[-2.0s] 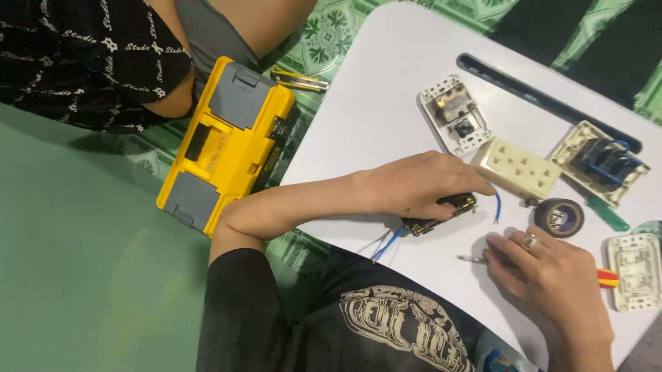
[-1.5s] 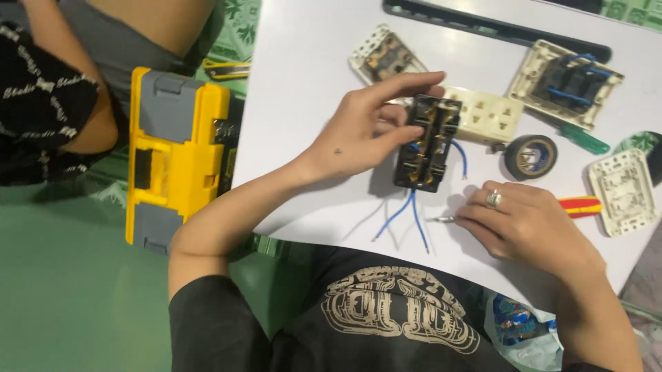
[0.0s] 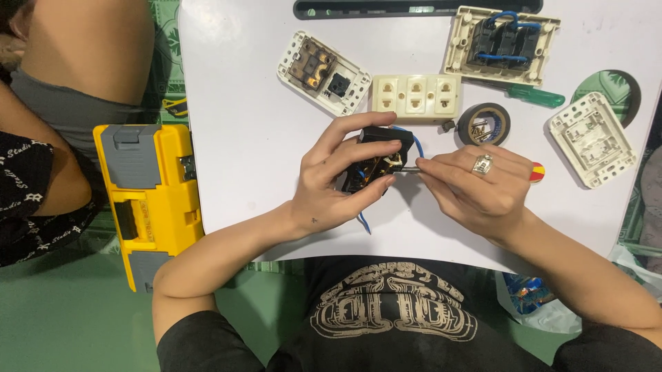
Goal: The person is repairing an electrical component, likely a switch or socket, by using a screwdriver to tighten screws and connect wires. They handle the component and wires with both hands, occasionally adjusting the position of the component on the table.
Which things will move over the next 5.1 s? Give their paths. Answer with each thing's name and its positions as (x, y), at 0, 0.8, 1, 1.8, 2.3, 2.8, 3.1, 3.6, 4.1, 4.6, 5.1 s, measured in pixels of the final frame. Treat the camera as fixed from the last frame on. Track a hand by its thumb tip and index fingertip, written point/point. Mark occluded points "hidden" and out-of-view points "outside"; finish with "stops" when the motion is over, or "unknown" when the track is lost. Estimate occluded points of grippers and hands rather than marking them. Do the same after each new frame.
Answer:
red and yellow screwdriver: (522, 172) (525, 178) (525, 188) (519, 186) (526, 207) (523, 184) (515, 190) (511, 186) (517, 180) (519, 168) (508, 168)
left hand: (393, 172)/(396, 147) (390, 179)/(395, 154) (389, 177)/(394, 154) (398, 172)/(406, 149) (402, 181)/(412, 154) (396, 186)/(402, 161) (394, 183)/(399, 158) (393, 179)/(402, 152) (388, 171)/(402, 145) (357, 167)/(403, 140) (369, 139)/(381, 111)
right hand: (419, 166)/(420, 161) (425, 172)/(425, 159) (421, 170)/(425, 162) (415, 169)/(413, 165) (420, 175)/(418, 174) (413, 174)/(422, 171) (426, 176)/(424, 165) (411, 183)/(418, 175) (420, 172)/(417, 171) (410, 174)/(416, 175) (401, 176)/(412, 172)

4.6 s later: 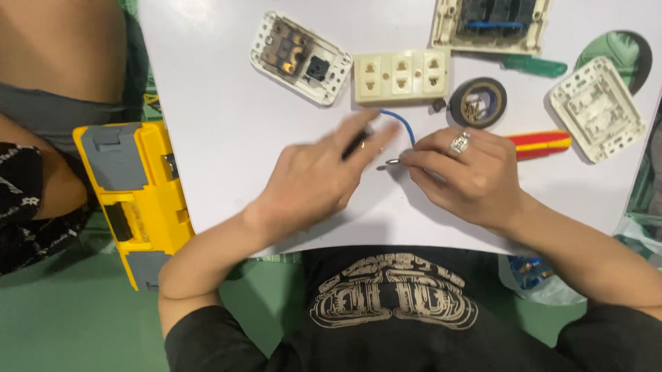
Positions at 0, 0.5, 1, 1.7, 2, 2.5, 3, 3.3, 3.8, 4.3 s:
black socket base with blue wires: (355, 145) (349, 146) (373, 157) (374, 188) (376, 182) (374, 167) (352, 132) (373, 152) (385, 166) (388, 174)
red and yellow screwdriver: (517, 147) (505, 148) (494, 154) stops
left hand: (344, 154)/(390, 123) (350, 125)/(362, 93) (380, 196)/(397, 105) (385, 220)/(416, 146) (382, 213)/(413, 146) (380, 192)/(393, 131) (362, 157)/(349, 78) (375, 167)/(378, 87) (383, 186)/(383, 109) (379, 189)/(398, 116)
right hand: (401, 159)/(407, 159) (391, 161)/(402, 156) (400, 156)/(398, 163) (391, 199)/(398, 199) (386, 201)/(396, 197) (389, 208)/(401, 204) (403, 148)/(404, 149) (387, 170)/(388, 161) (399, 196)/(397, 193) (408, 185)/(414, 187)

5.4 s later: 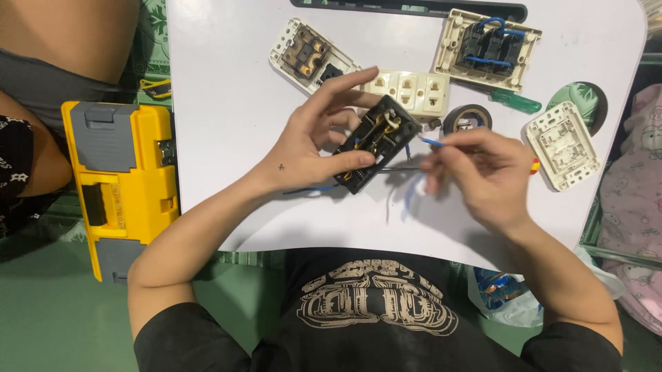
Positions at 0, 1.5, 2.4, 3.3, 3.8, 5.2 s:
black socket base with blue wires: (376, 144) (355, 114) (368, 131) (376, 135) (377, 141) (376, 152)
red and yellow screwdriver: (465, 167) (471, 165) (431, 213) (450, 203) (448, 189) (512, 186)
left hand: (373, 159)/(369, 75) (359, 139)/(326, 86) (366, 155)/(340, 130) (375, 150)/(370, 100) (376, 154)/(369, 108) (382, 162)/(385, 107)
right hand: (443, 149)/(434, 145) (415, 174)/(425, 166) (401, 175)/(384, 177) (403, 168)/(390, 161) (415, 166)/(404, 159) (414, 160)/(405, 152)

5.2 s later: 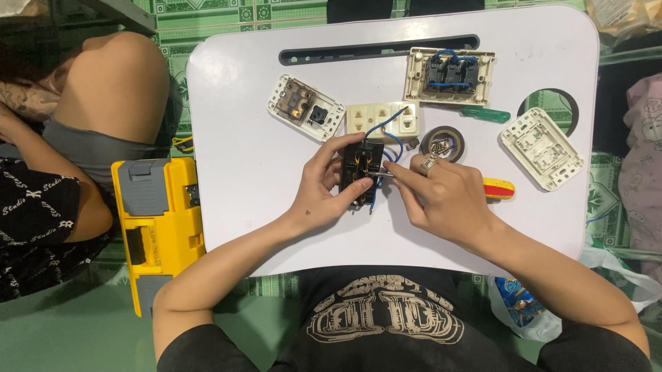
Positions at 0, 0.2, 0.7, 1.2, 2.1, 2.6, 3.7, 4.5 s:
black socket base with blue wires: (361, 173) (362, 173) (361, 175) (355, 177) (354, 178) (354, 177) (337, 190) (337, 185)
red and yellow screwdriver: (481, 187) (484, 192) (482, 199) (466, 190) (466, 183) (467, 183) (437, 201) (435, 203)
left hand: (368, 180)/(363, 134) (370, 183)/(363, 134) (370, 185)/(366, 144) (367, 184)/(357, 135) (368, 182)/(357, 131) (372, 175)/(361, 140) (360, 197)/(358, 158) (357, 198)/(356, 164)
right hand: (396, 175)/(389, 169) (398, 176)/(392, 170) (398, 183)/(389, 182) (400, 180)/(379, 165) (390, 170)/(385, 173) (390, 175)/(389, 170) (456, 223)/(451, 197) (449, 208)/(442, 194)

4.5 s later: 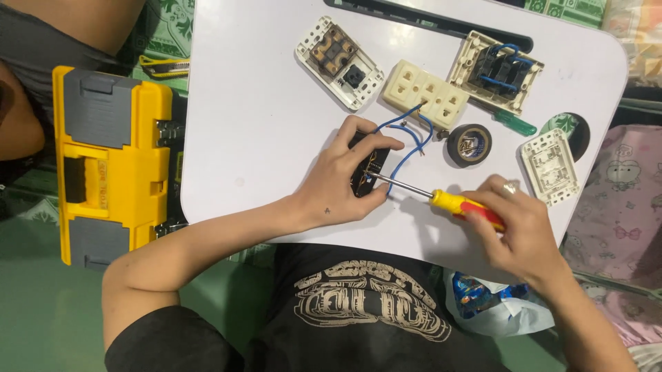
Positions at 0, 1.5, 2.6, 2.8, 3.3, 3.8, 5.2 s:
black socket base with blue wires: (368, 165) (365, 155) (371, 158) (372, 158) (373, 163) (382, 171) (390, 180)
red and yellow screwdriver: (451, 204) (440, 187) (452, 193) (450, 191) (480, 191) (478, 205) (493, 191)
left hand: (385, 184)/(398, 148) (378, 170)/(403, 149) (377, 174)/(404, 153) (376, 174)/(404, 151) (380, 176)/(406, 153) (383, 182)/(395, 140) (401, 186)/(399, 145)
right hand: (467, 212)/(458, 196) (402, 177)/(402, 170) (407, 174)/(398, 173) (399, 177)/(401, 168) (401, 179)/(401, 174) (405, 181)/(404, 177) (417, 178)/(416, 184)

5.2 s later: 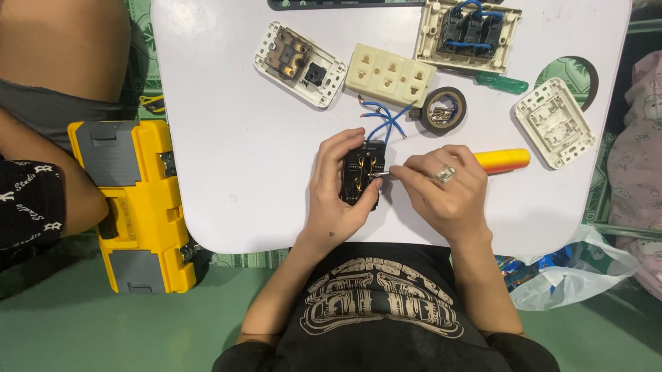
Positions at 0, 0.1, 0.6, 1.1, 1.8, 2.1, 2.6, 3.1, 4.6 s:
black socket base with blue wires: (362, 174) (363, 173) (367, 158) (372, 113) (371, 100) (370, 100) (372, 110) (373, 105) (376, 105)
red and yellow screwdriver: (478, 163) (472, 162) (481, 149) (502, 117) (491, 91) (498, 94) (500, 114) stops
left hand: (377, 176)/(362, 137) (380, 177)/(363, 142) (371, 169)/(360, 117) (383, 121)/(352, 63) (379, 105)/(354, 41) (375, 103)/(354, 43) (372, 111)/(355, 56) (374, 98)/(365, 52) (381, 112)/(374, 52)
right hand: (397, 164)/(395, 171) (397, 163)/(394, 169) (403, 150)/(397, 148) (427, 110)/(410, 107) (412, 95)/(405, 92) (411, 93)/(406, 92) (409, 109)/(406, 106) (409, 101)/(407, 96) (404, 109)/(411, 98)

